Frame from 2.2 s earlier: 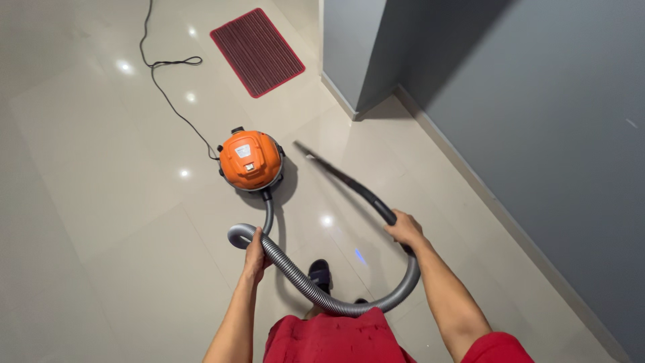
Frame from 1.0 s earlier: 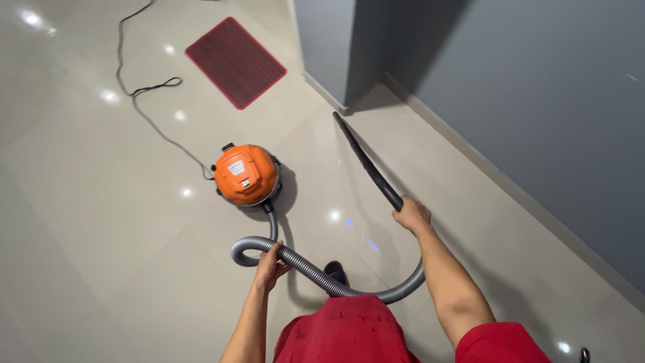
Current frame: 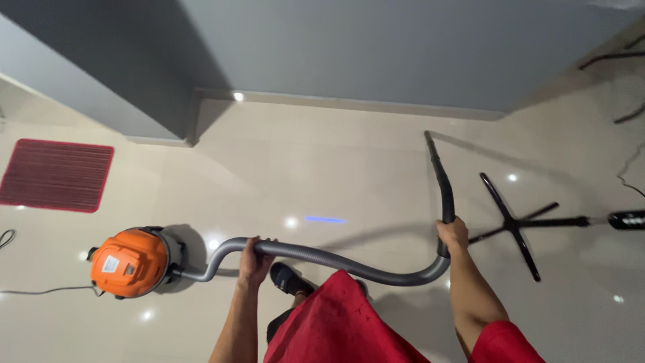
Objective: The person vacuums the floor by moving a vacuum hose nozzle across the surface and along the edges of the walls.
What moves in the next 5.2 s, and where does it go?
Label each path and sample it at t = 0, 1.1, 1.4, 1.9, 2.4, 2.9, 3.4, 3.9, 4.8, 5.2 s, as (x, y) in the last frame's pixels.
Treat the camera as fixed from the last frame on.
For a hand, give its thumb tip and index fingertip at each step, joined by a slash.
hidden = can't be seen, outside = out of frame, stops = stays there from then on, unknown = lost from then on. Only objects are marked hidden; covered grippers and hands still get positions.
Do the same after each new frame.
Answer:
gray vacuum hose with black nozzle: (403, 279) (420, 336) (408, 358) outside outside outside outside outside outside outside
left hand: (255, 236)/(263, 241) (279, 259)/(280, 260) (270, 265)/(267, 267) (270, 284)/(270, 283) (274, 304)/(274, 302) (283, 335)/(282, 333) outside outside (198, 355)/(202, 353) (201, 334)/(210, 334)
right hand: (438, 222)/(443, 224) (448, 279)/(451, 279) (431, 296)/(433, 294) (445, 306)/(448, 306) (453, 339)/(458, 338) outside outside outside (351, 335)/(359, 326) (335, 328)/(338, 321)

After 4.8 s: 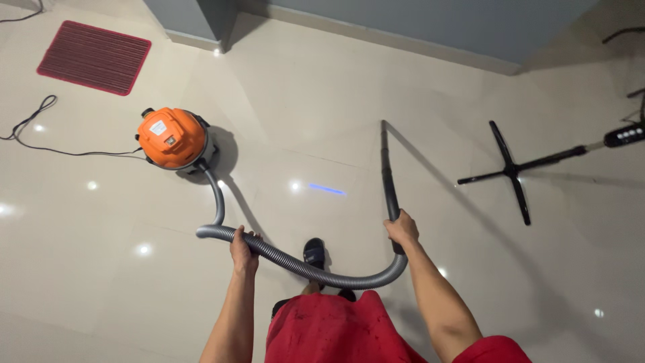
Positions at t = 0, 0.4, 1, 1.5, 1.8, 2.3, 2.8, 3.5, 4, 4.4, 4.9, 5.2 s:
gray vacuum hose with black nozzle: (375, 281) (385, 265) (394, 218) (411, 186) (403, 165) (393, 154) (389, 123) (339, 87) (313, 50) (289, 29) (270, 26) (265, 28)
left hand: (242, 228)/(243, 231) (246, 210)/(252, 215) (238, 192)/(245, 197) (260, 180)/(266, 185) (278, 189)/(281, 195) (287, 162)/(291, 164) (293, 111)/(296, 120) (206, 100)/(210, 106) (206, 96)/(211, 100) (199, 81)/(202, 86) (184, 91)/(196, 95) (168, 90)/(187, 95)
right hand: (386, 223)/(393, 219) (374, 212)/(376, 209) (402, 165)/(407, 163) (392, 142)/(391, 139) (384, 119)/(384, 115) (365, 106)/(362, 101) (347, 87)/(346, 86) (307, 49)/(306, 46) (265, 14)/(266, 7) outside outside outside

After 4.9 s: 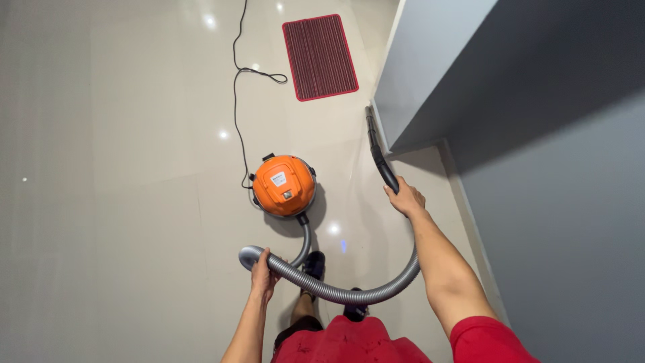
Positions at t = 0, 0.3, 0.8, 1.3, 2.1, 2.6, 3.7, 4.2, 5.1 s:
gray vacuum hose with black nozzle: (387, 291) (381, 289) (370, 319) (352, 283) outside (392, 362) (407, 355) (414, 362) outside
left hand: (266, 249)/(274, 255) (256, 236)/(268, 247) (261, 218)/(264, 223) (242, 200)/(252, 204) (262, 224)/(268, 228) (280, 245)/(277, 244) (278, 249)/(285, 255) stops
right hand: (386, 188)/(395, 177) (383, 183)/(394, 174) (376, 235)/(389, 224) (367, 194)/(379, 190) (397, 301)/(408, 297) (404, 286)/(417, 278) (437, 265)/(447, 266) (444, 271)/(455, 270) (439, 278)/(449, 280)

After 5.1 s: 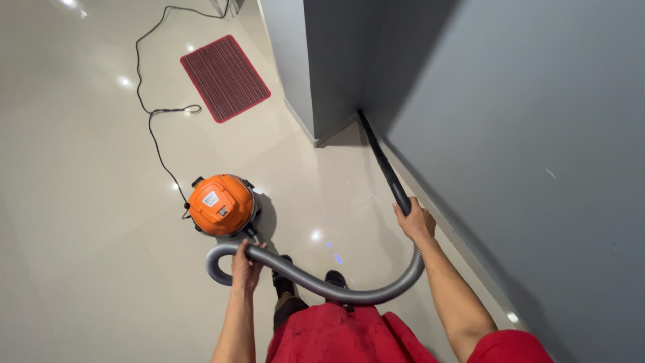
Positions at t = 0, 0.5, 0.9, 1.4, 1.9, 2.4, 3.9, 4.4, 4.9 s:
gray vacuum hose with black nozzle: (391, 291) (375, 310) (366, 337) outside outside outside outside outside outside
left hand: (244, 239)/(253, 241) (233, 251)/(237, 251) (223, 266)/(225, 268) (220, 307)/(229, 310) (281, 352)/(277, 340) outside outside outside outside
right hand: (395, 205)/(406, 205) (367, 241)/(372, 225) (374, 266)/(384, 249) (395, 335)/(401, 324) outside outside outside (322, 352)/(316, 339) (259, 301)/(261, 287)

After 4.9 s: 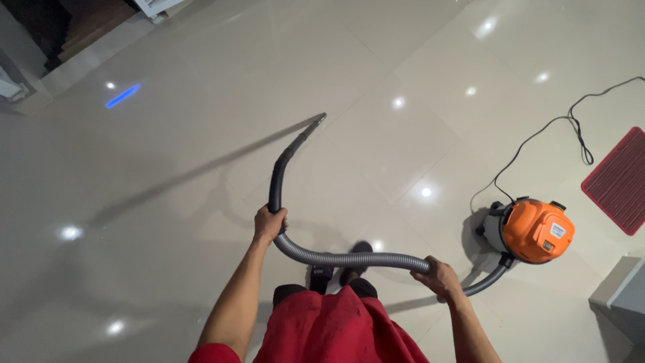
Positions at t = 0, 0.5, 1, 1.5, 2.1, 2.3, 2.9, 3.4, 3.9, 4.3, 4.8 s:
gray vacuum hose with black nozzle: (312, 258) (309, 198) (318, 168) (303, 157) (283, 146) (292, 155) (271, 136) (275, 114) (273, 110) (262, 114) (247, 104)
orange canister vacuum cleaner: (532, 232) (532, 232) (532, 232) (532, 232) (532, 232) (532, 232) (532, 232) (467, 138) (440, 113) (428, 108) (419, 101)
left hand: (284, 211)/(283, 214) (266, 165)/(267, 169) (266, 149)/(267, 154) (261, 129)/(261, 133) (244, 107)/(243, 111) (261, 115)/(259, 118) (230, 93)/(229, 98) (238, 87)/(238, 91) (238, 93)/(237, 98) (218, 94)/(219, 99) (200, 88)/(200, 94)
right hand: (413, 274)/(421, 270) (422, 215)/(426, 210) (416, 140)/(417, 134) (390, 131)/(399, 125) (378, 153)/(386, 146) (382, 143)/(392, 134) (369, 150)/(379, 148) (347, 73)/(361, 73) (337, 59)/(346, 46) (344, 75)/(352, 71) (331, 79)/(338, 73)

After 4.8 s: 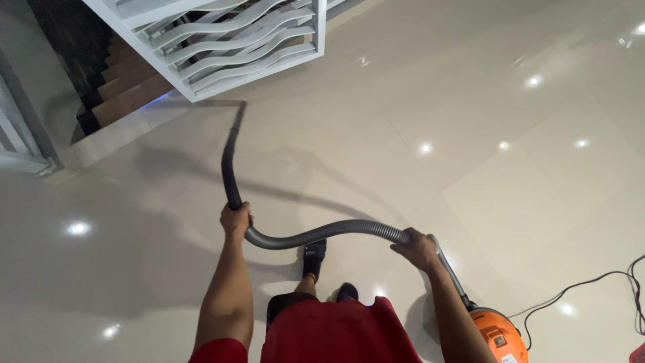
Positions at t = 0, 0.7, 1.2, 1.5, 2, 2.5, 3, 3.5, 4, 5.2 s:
gray vacuum hose with black nozzle: (292, 241) (282, 248) (277, 246) (262, 245) (260, 270) (269, 302) (294, 282) (285, 298) (290, 314) (258, 356)
orange canister vacuum cleaner: (496, 339) (477, 350) stops
left hand: (248, 204)/(245, 207) (265, 194)/(261, 187) (270, 174)/(271, 167) (251, 178)/(250, 170) (236, 212)/(230, 203) (250, 241)/(244, 234) (263, 240)/(261, 240) (249, 255)/(248, 259) (260, 266)/(258, 269) (239, 288)/(237, 291)
right hand: (394, 247)/(403, 239) (357, 264)/(363, 251) (341, 286)/(349, 274) (334, 278)/(341, 265) (337, 288)/(341, 273) (361, 305)/(363, 287) (410, 295)/(425, 283) (408, 284)/(422, 271) (427, 293)/(451, 294) (415, 319)/(410, 314)

